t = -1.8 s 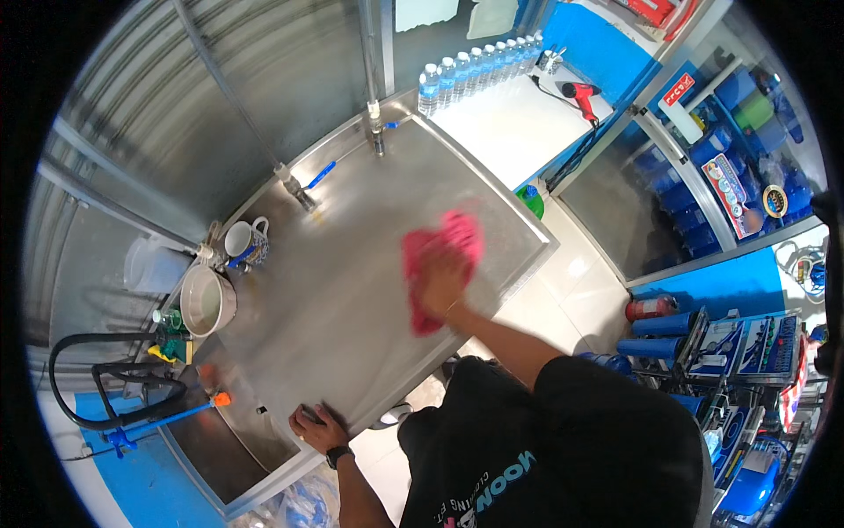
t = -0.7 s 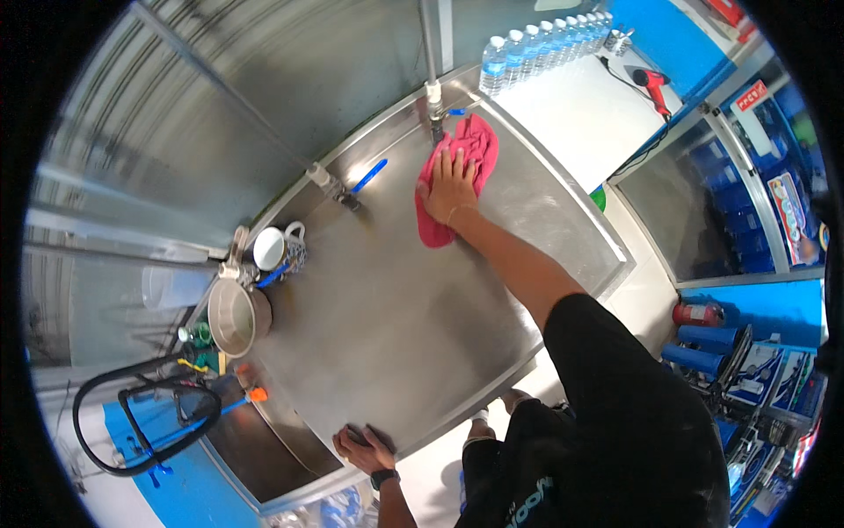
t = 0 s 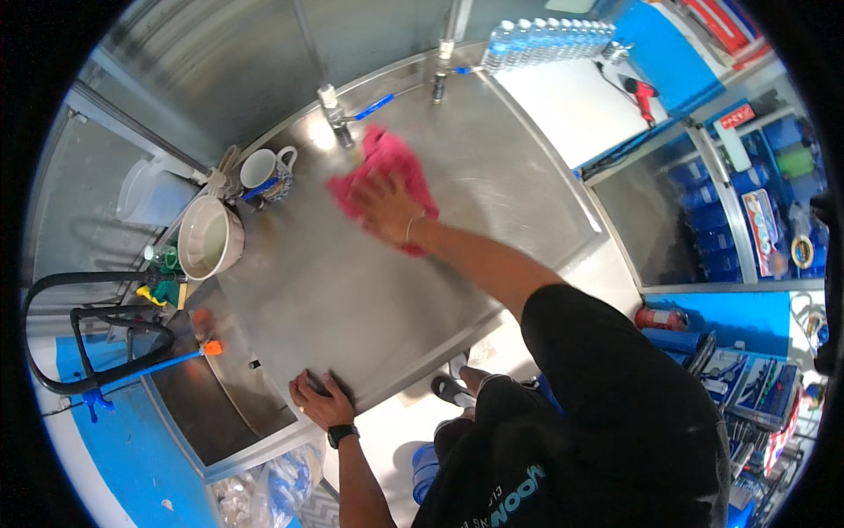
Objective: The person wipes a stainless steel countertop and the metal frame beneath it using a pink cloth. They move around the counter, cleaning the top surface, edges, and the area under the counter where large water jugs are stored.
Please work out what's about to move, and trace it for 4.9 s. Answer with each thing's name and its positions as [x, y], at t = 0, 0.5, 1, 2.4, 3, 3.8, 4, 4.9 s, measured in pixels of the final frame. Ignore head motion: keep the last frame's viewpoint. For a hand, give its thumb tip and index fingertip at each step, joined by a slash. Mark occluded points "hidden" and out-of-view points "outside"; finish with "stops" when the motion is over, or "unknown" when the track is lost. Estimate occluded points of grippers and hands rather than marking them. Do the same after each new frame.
pink cloth: [384, 182] [499, 273] [524, 257] [415, 330] [528, 256] [440, 312] [389, 350] [397, 340]
left hand: [324, 375]/[303, 373] [318, 368]/[299, 365] [311, 372]/[293, 371] [313, 372]/[296, 370] [315, 372]/[289, 373] [300, 373]/[276, 369] [291, 375]/[263, 369] [277, 373]/[258, 372]
right hand: [364, 223]/[355, 196] [515, 308]/[495, 290] [531, 297]/[519, 258] [457, 351]/[421, 338] [551, 278]/[530, 259] [453, 306]/[442, 303] [399, 343]/[390, 341] [409, 332]/[401, 329]

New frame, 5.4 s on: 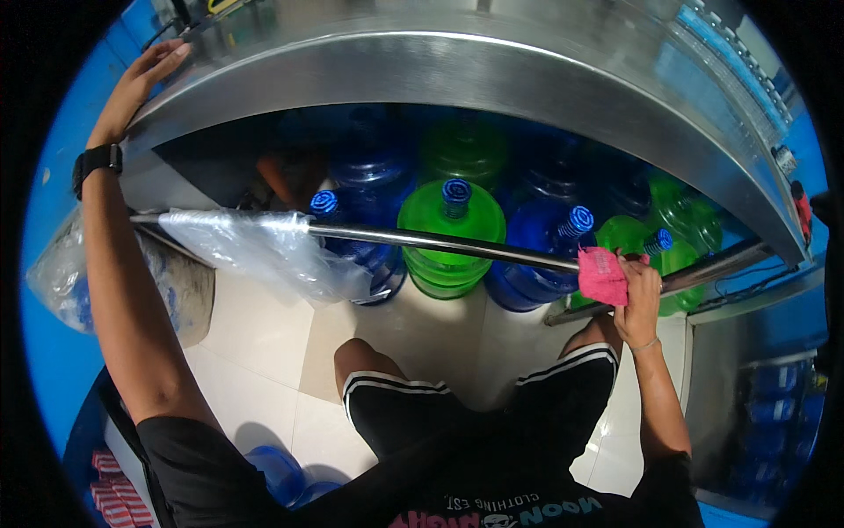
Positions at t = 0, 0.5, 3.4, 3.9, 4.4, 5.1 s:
pink cloth: [605, 276] [313, 234] [528, 320] [702, 292] [723, 244] [668, 273]
right hand: [610, 287]/[614, 254] [327, 254]/[329, 221] [545, 311]/[535, 293] [680, 287]/[696, 275] [712, 245]/[757, 257] [663, 262]/[701, 265]

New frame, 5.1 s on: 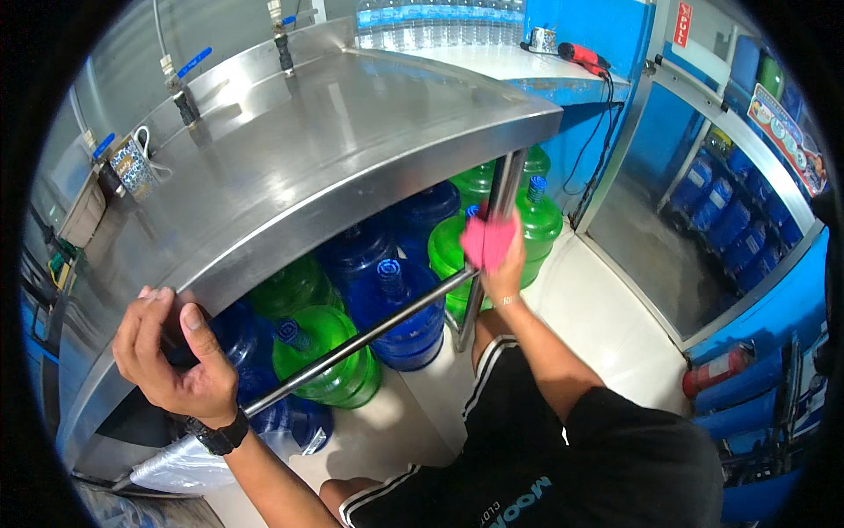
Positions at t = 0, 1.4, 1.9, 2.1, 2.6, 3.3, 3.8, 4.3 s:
pink cloth: [488, 243] [492, 267] [490, 261] [506, 231] [490, 261] [479, 298] [473, 313] [480, 299]
right hand: [476, 240]/[511, 207] [477, 256]/[484, 234] [479, 249]/[495, 222] [494, 230]/[497, 206] [470, 249]/[487, 231] [467, 280]/[481, 270] [477, 287]/[463, 288] [493, 283]/[489, 274]

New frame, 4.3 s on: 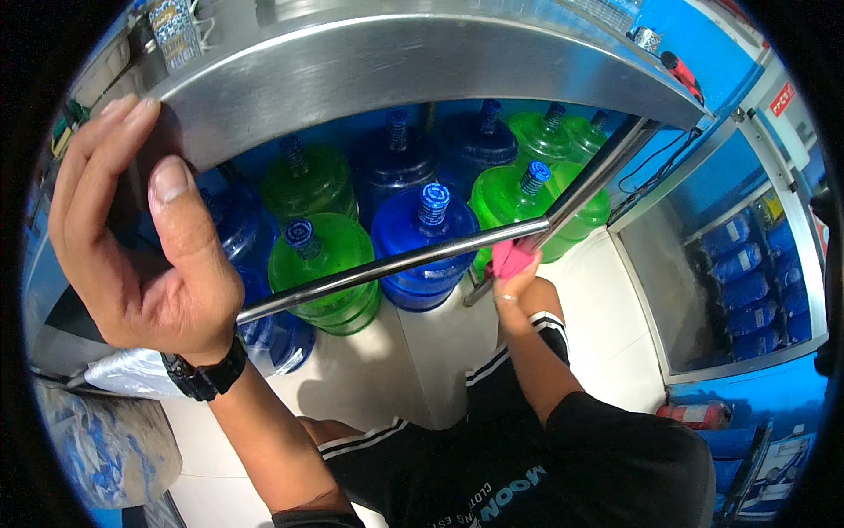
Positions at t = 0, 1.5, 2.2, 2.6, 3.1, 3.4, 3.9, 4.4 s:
pink cloth: [510, 259] [475, 300] [469, 275] [460, 282] [456, 325] [478, 293] [483, 301] [521, 280]
left hand: [154, 156]/[138, 105] [132, 204]/[87, 179] [139, 183]/[107, 144] [162, 170]/[145, 124] [179, 173]/[161, 124] [176, 172]/[158, 124] [173, 177]/[145, 132] [163, 173]/[134, 131]
right hand: [529, 248]/[527, 237] [473, 285]/[476, 288] [460, 260]/[472, 244] [449, 275]/[449, 263] [447, 302]/[446, 298] [497, 272]/[490, 268] [497, 267]/[487, 267] [535, 269]/[537, 243]

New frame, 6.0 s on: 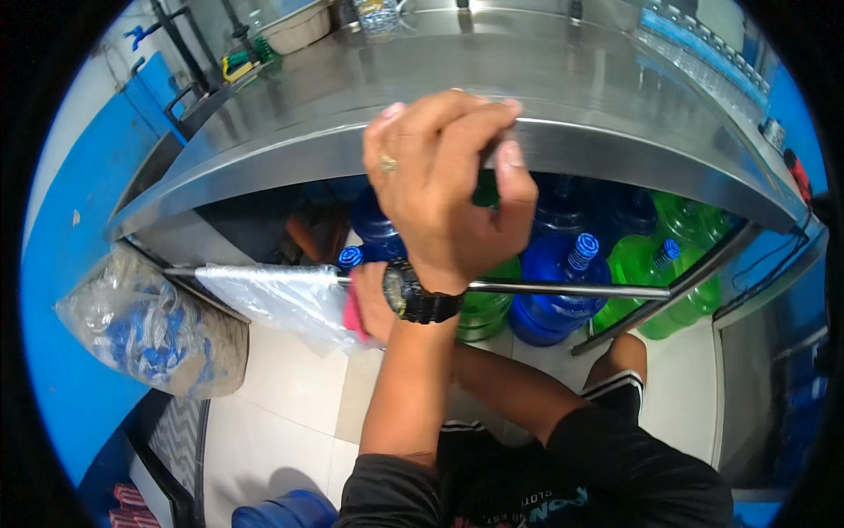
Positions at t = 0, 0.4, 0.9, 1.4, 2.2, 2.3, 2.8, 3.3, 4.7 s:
pink cloth: [356, 312] [526, 306] [496, 301] [536, 301] [442, 289] [487, 294] [570, 303] [543, 302] [608, 300]
left hand: [502, 149]/[507, 107] [490, 143]/[492, 96] [501, 142]/[499, 101] [467, 139]/[469, 93] [478, 144]/[471, 96] [477, 142]/[473, 95] [495, 147]/[499, 99] [489, 150]/[488, 99] [469, 146]/[457, 101]
right hand: [376, 298]/[380, 285] [528, 300]/[528, 287] [458, 289]/[461, 283] [524, 294]/[523, 280] [417, 288]/[418, 275] [479, 303]/[474, 279] [535, 297]/[534, 284] [534, 297]/[523, 279] [553, 304]/[557, 280]

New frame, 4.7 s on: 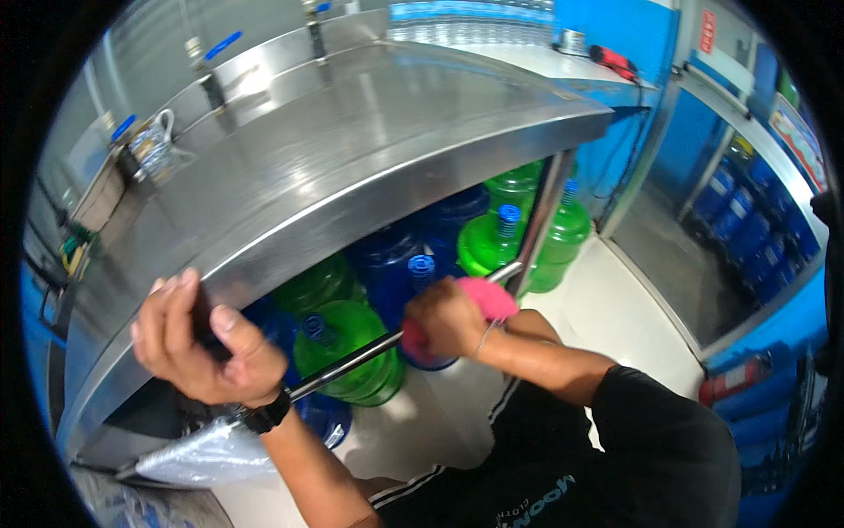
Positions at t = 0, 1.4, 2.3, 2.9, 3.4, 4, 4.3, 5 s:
pink cloth: [470, 308] [309, 388] [251, 429] [475, 300] [307, 391] [473, 300] [306, 387] [451, 313]
left hand: [213, 307]/[183, 274] [207, 311]/[174, 276] [237, 299]/[209, 256] [235, 295]/[205, 253] [228, 298]/[189, 262] [229, 298]/[190, 261] [218, 304]/[178, 268] [235, 285]/[204, 244]
right hand: [421, 343]/[410, 321] [273, 410]/[268, 397] [253, 421]/[251, 417] [456, 312]/[448, 293] [247, 413]/[249, 408] [424, 329]/[420, 315] [263, 409]/[263, 400] [401, 335]/[402, 323]

